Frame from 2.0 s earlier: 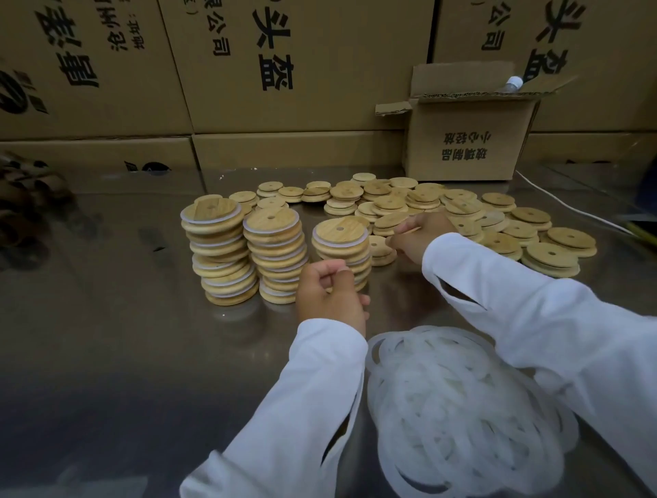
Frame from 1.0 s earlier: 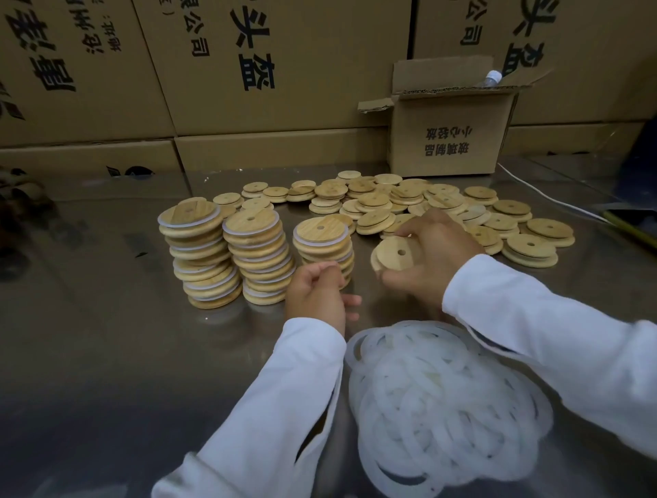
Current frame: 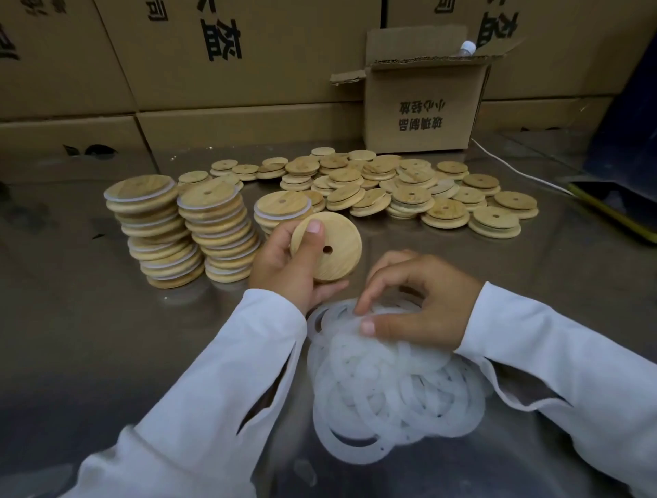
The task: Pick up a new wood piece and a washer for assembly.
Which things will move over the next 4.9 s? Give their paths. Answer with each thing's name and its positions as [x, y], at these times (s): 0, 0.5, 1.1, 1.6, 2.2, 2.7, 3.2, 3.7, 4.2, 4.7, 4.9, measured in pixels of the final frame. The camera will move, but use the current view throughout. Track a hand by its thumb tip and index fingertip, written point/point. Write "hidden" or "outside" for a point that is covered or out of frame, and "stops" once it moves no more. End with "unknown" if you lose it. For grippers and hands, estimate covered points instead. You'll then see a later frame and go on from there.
round wooden lid with hole: [326, 247] [346, 253] [375, 268] [372, 266] [374, 268] [372, 267] [366, 261] [362, 246] [354, 244] [347, 242] [353, 243]
translucent white ring washer: hidden [366, 290] [375, 263] [369, 265] [371, 266] [372, 260] [368, 256] [362, 241] [355, 238] [347, 240] [353, 240]
left hand: [316, 218]/[327, 222] [327, 226]/[343, 224] [364, 246]/[382, 240] [359, 242]/[383, 241] [357, 235]/[387, 241] [355, 236]/[377, 244] [345, 230]/[368, 240] [354, 225]/[367, 231] [344, 229]/[357, 228] [335, 225]/[353, 222] [347, 229]/[353, 231]
right hand: [347, 328]/[350, 315] [370, 260]/[373, 259] [379, 232]/[386, 230] [376, 236]/[381, 234] [378, 231]/[385, 233] [387, 226]/[389, 231] [385, 227]/[387, 232] [385, 227]/[394, 231] [383, 223]/[387, 240] [373, 232]/[383, 245] [377, 237]/[389, 247]

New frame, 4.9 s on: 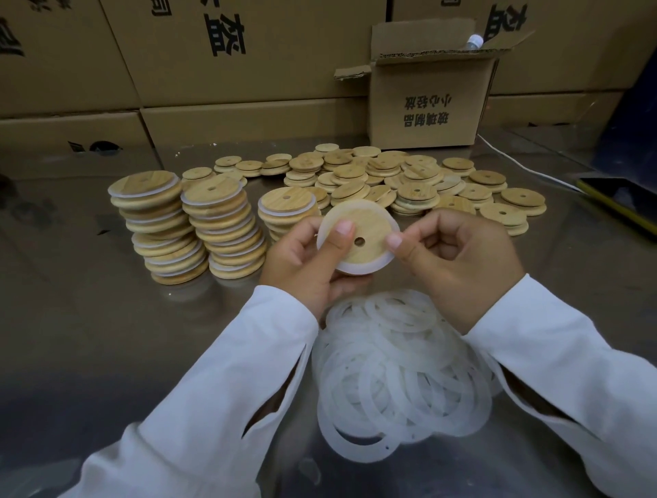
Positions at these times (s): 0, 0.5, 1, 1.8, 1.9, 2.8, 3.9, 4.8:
round wooden lid with hole: [358, 239] [372, 238] [367, 275] [363, 262] [361, 262] [370, 267] [365, 262] [360, 269]
translucent white ring washer: [358, 237] [372, 237] [369, 276] [364, 262] [362, 263] [373, 267] [366, 262] [361, 269]
left hand: [353, 225]/[358, 228] [365, 246]/[362, 227] [381, 253]/[383, 247] [369, 245]/[373, 241] [370, 245]/[372, 242] [376, 240]/[379, 234] [367, 239]/[363, 230] [375, 237]/[376, 237]
right hand: [382, 233]/[395, 244] [397, 221]/[403, 230] [381, 238]/[386, 247] [384, 234]/[390, 241] [382, 238]/[389, 242] [392, 229]/[393, 234] [388, 236]/[388, 241] [383, 238]/[388, 243]

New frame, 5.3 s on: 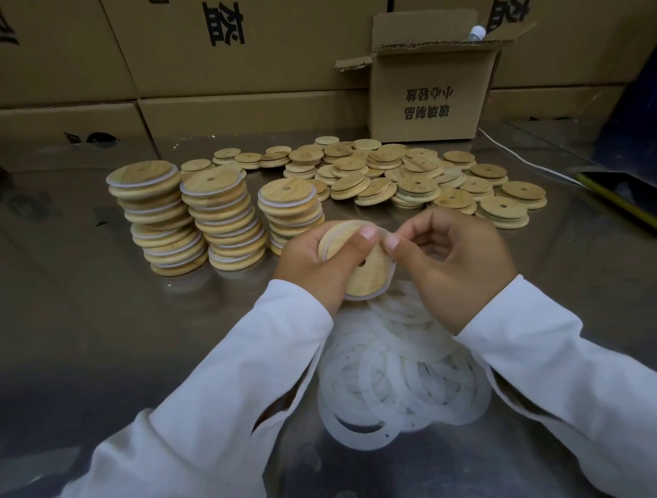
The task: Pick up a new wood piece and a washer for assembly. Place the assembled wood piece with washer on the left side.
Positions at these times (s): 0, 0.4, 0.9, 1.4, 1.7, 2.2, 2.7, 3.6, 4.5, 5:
round wooden lid with hole: [357, 260] [357, 256] [360, 255] [360, 255] [356, 236] [275, 178] [281, 183] stops
translucent white ring washer: [358, 260] [359, 256] [363, 255] [360, 255] [356, 236] [275, 181] [281, 185] stops
round wooden lid with hole: [418, 186] [418, 186] [418, 186] [418, 186] [418, 186] [418, 186] [418, 186] [419, 172] [343, 247] [337, 240]
left hand: [378, 228]/[386, 227] [371, 227]/[378, 231] [369, 221]/[380, 227] [368, 224]/[382, 223] [361, 214]/[361, 211] [358, 243]/[356, 256] [360, 242]/[357, 252] [350, 232]/[354, 241] [331, 216]/[348, 216] [322, 216]/[339, 208]
right hand: [379, 233]/[387, 243] [384, 232]/[392, 237] [385, 226]/[385, 236] [382, 227]/[385, 228] [367, 231]/[376, 220] [286, 162]/[307, 179] [446, 164]/[445, 168] [400, 180]/[421, 145] [383, 285]/[378, 287] [392, 251]/[398, 254]

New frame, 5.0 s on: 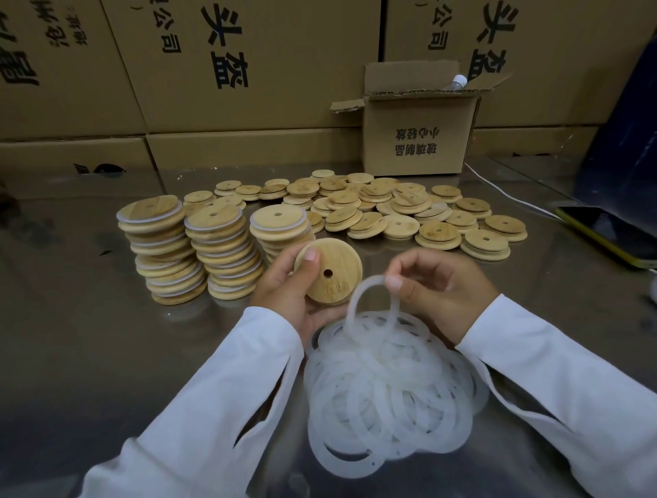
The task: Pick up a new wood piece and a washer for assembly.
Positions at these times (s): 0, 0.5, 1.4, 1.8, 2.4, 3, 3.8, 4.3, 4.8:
round wooden lid with hole: [328, 272] [368, 288] [372, 292] [370, 292] [364, 281] [360, 301] [356, 282] [364, 280] [379, 309]
translucent white ring washer: [373, 310] [367, 288] [371, 284] [371, 283] [365, 275] [358, 300] [356, 277] [363, 280] [379, 310]
left hand: [316, 250]/[331, 243] [355, 265]/[378, 256] [359, 268]/[384, 267] [356, 267]/[380, 268] [347, 258]/[364, 261] [367, 285]/[370, 271] [354, 265]/[358, 258] [361, 268]/[356, 252] [372, 280]/[380, 275]
right hand: [379, 283]/[384, 286] [384, 261]/[384, 265] [383, 258]/[388, 262] [388, 259]/[390, 264] [383, 263]/[401, 250] [378, 274]/[380, 280] [382, 258]/[386, 266] [391, 259]/[394, 266] [376, 273]/[379, 274]

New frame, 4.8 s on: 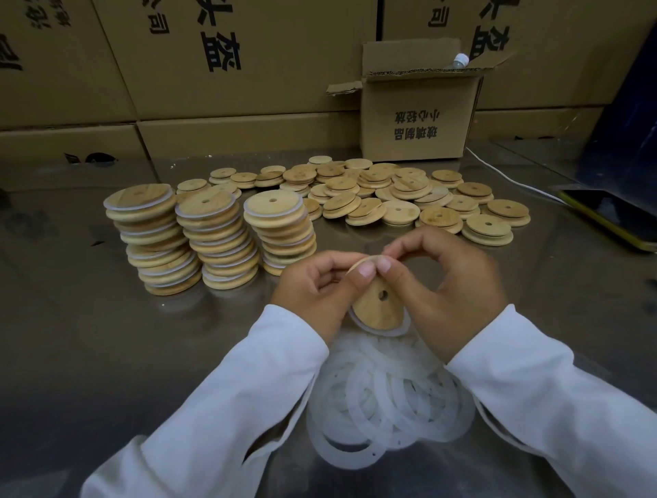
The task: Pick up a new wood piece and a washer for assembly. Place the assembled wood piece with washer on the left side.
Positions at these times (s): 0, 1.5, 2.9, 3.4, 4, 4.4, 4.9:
round wooden lid with hole: [379, 296] [358, 281] [358, 292] [345, 285] [366, 275] [393, 259] [370, 256]
translucent white ring washer: [379, 298] [359, 282] [361, 293] [347, 284] [366, 275] [393, 259] [372, 256]
left hand: [371, 266]/[380, 261] [356, 252]/[365, 241] [366, 262]/[377, 253] [349, 250]/[362, 246] [343, 249]/[350, 237] [352, 260]/[358, 246] [347, 261]/[358, 250]
right hand: [375, 259]/[379, 260] [386, 240]/[391, 250] [383, 253]/[387, 262] [380, 256]/[378, 257] [381, 264]/[384, 259] [404, 247]/[410, 241] [395, 219]/[397, 233]

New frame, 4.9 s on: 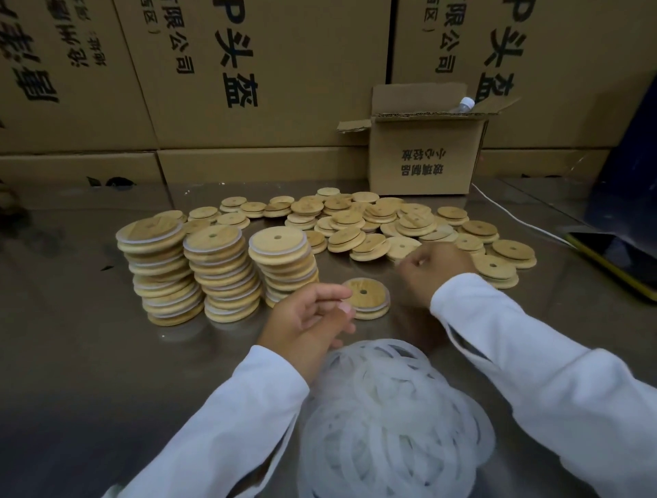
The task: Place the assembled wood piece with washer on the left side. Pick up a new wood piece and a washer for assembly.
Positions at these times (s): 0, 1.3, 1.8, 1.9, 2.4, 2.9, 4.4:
round wooden lid with hole: hidden [364, 315] [329, 307] [332, 308] [335, 311] [329, 305] [380, 324]
left hand: [348, 302]/[358, 292] [358, 295]/[366, 299] [321, 271]/[339, 284] [324, 274]/[343, 285] [331, 276]/[346, 286] [323, 274]/[339, 279] [365, 310]/[392, 297]
right hand: [398, 257]/[400, 271] [355, 354]/[361, 285] [365, 356]/[367, 352] [363, 359]/[362, 349] [380, 338]/[379, 337] [398, 298]/[396, 284] [389, 294]/[391, 295]

